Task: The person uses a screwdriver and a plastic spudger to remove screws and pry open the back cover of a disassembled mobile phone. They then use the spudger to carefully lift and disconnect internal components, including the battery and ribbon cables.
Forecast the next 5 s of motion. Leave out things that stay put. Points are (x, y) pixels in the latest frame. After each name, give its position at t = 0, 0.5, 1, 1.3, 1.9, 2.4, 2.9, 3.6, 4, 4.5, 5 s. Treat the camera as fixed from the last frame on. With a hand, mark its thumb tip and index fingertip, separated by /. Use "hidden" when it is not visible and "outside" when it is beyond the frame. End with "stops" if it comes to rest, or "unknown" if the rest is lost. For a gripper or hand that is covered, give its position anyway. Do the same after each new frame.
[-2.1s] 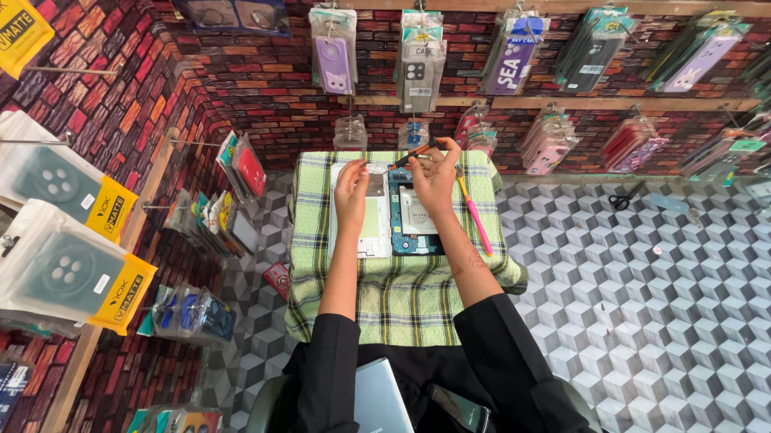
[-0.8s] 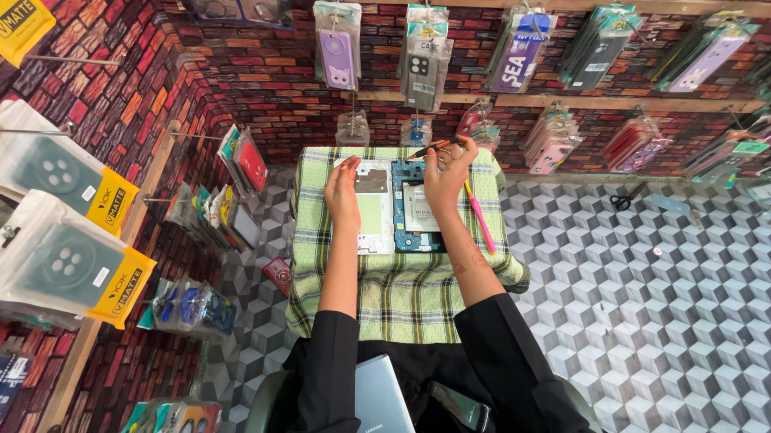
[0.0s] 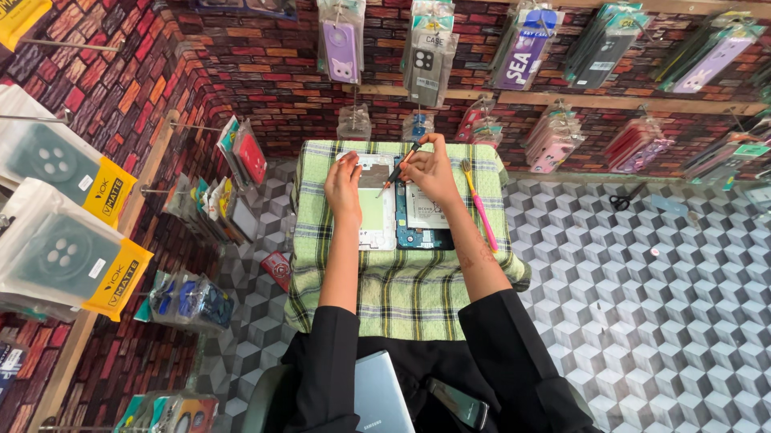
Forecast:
black and orange screwdriver: (402, 164) (403, 162) (413, 152) (438, 143) (423, 144) stops
left hand: (341, 161)/(351, 155) (353, 163)/(355, 156) (366, 167)/(363, 157) (375, 168)/(369, 153) (408, 190)/(399, 167) stops
right hand: (403, 163)/(420, 144) (408, 159)/(425, 142) (416, 150)/(437, 138) (439, 141)/(463, 136) (424, 145)/(448, 134) (422, 146)/(444, 136) (420, 146)/(444, 136) (420, 147)/(442, 137) (421, 147)/(441, 137) (418, 147)/(440, 137) (413, 150)/(438, 135)

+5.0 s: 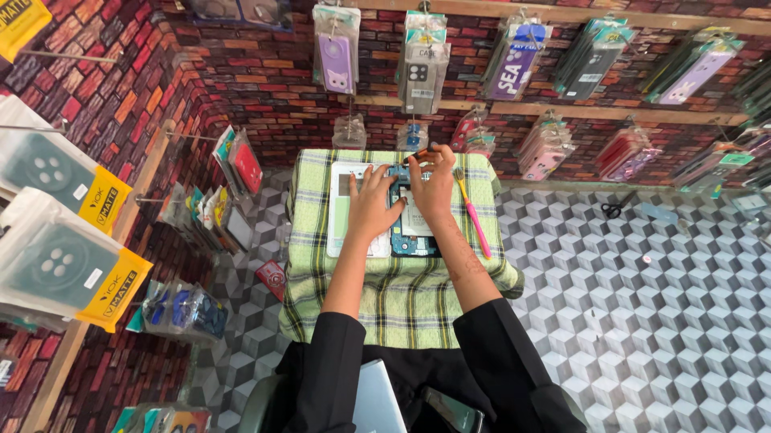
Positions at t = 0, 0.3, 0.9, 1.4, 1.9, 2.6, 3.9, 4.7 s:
left hand: (403, 201)/(395, 178) (405, 200)/(396, 179) (383, 167)/(370, 158) (334, 153)/(363, 152) (326, 153)/(371, 161) (365, 151)/(379, 163) (328, 133)/(361, 148) (411, 215)/(399, 190)
right hand: (410, 159)/(435, 145) (408, 163)/(428, 143) (403, 168)/(412, 145) (402, 169)/(415, 145) (404, 168)/(417, 145) (404, 168)/(417, 146) (387, 176)/(412, 147) (403, 164)/(423, 141)

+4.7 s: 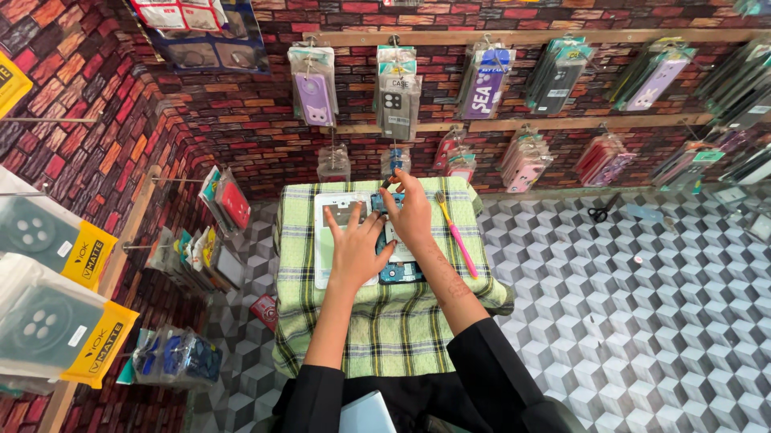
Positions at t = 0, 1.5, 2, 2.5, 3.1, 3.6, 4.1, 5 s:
black and orange screwdriver: (392, 182) (390, 181) (391, 182) (390, 183) (387, 188) (385, 190) (385, 190) (413, 179)
left hand: (394, 241)/(381, 218) (392, 241)/(382, 219) (391, 241)/(381, 218) (392, 241)/(381, 218) (337, 226)/(340, 211) (339, 226)/(335, 214) (351, 244)/(347, 241) (356, 226)/(358, 224)
right hand: (382, 192)/(399, 170) (386, 191)/(400, 169) (389, 190)/(403, 172) (388, 192)/(402, 171) (385, 195)/(406, 168) (381, 200)/(398, 171) (381, 202)/(396, 173) (407, 183)/(435, 166)

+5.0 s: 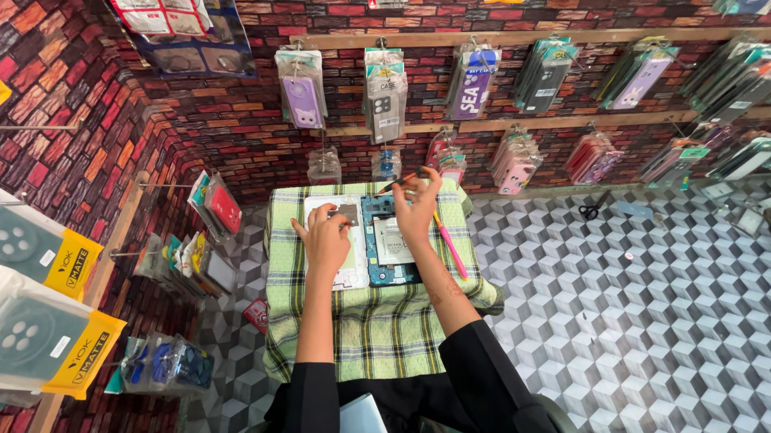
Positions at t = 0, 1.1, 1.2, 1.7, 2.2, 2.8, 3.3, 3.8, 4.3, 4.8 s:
black and orange screwdriver: (401, 180) (409, 181) (409, 182) (393, 187) (372, 198) (389, 187) (398, 185) (407, 185) (409, 184) (439, 186)
left hand: (346, 229)/(348, 227) (377, 222)/(366, 214) (375, 221)/(365, 214) (331, 219)/(334, 211) (344, 226)/(344, 224) (346, 232)/(343, 230) (344, 227)/(342, 229) stops
right hand: (396, 185)/(423, 168) (404, 182)/(431, 166) (404, 183)/(430, 166) (389, 188)/(414, 168) (368, 204)/(388, 180) (387, 186)/(412, 171) (395, 184)/(424, 172) (405, 183)/(432, 175) (409, 181)/(433, 174) (435, 184)/(464, 181)

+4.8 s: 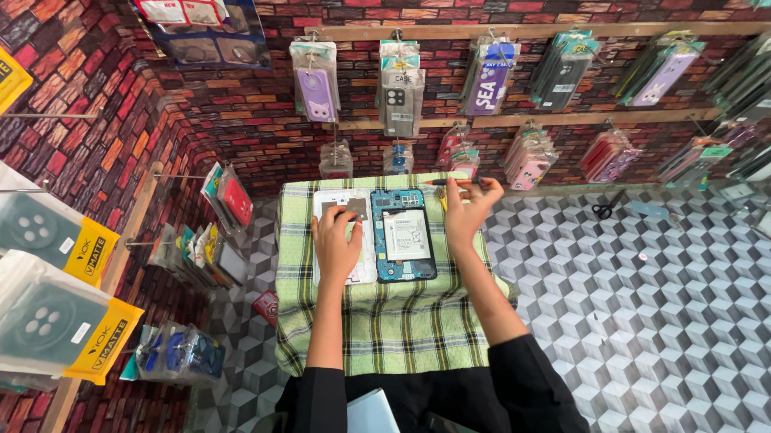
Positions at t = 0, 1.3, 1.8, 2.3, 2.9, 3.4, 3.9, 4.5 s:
black and orange screwdriver: (455, 182) (449, 252) (450, 249) (449, 254) (440, 257) (431, 263) (454, 239) (440, 240)
left hand: (359, 223)/(354, 217) (355, 223)/(350, 217) (355, 223)/(351, 218) (356, 224)/(351, 217) (379, 232)/(363, 222) (373, 237)/(364, 235) (356, 219)/(352, 216) (375, 240)/(362, 243)
right hand: (451, 180)/(481, 178) (453, 249)/(474, 233) (454, 249)/(469, 224) (455, 252)/(461, 237) (430, 268)/(446, 250) (426, 271)/(440, 254) (458, 248)/(462, 243) (445, 264)/(440, 249)

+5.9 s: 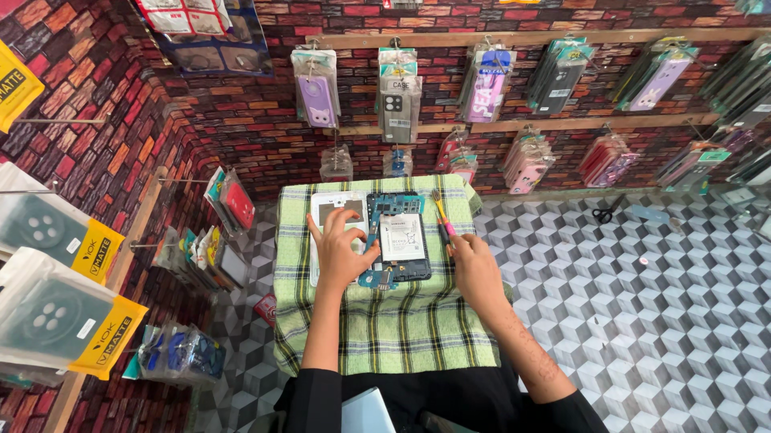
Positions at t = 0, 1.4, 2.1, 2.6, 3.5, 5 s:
pink and yellow brush: (451, 229) (459, 225) (461, 226) (454, 231) (392, 290) (457, 248)
blue circuit board: (382, 208) (391, 223) (390, 221) (391, 223) (399, 223) (398, 224)
left hand: (375, 243)/(362, 248) (381, 247)/(368, 243) (390, 257)/(374, 238) (390, 257)/(379, 238) (346, 219)/(355, 218) (376, 249)/(372, 239)
right hand: (456, 251)/(454, 235) (452, 251)/(474, 232) (466, 245)/(487, 227) (461, 249)/(475, 234) (404, 312)/(392, 308) (471, 260)/(472, 254)

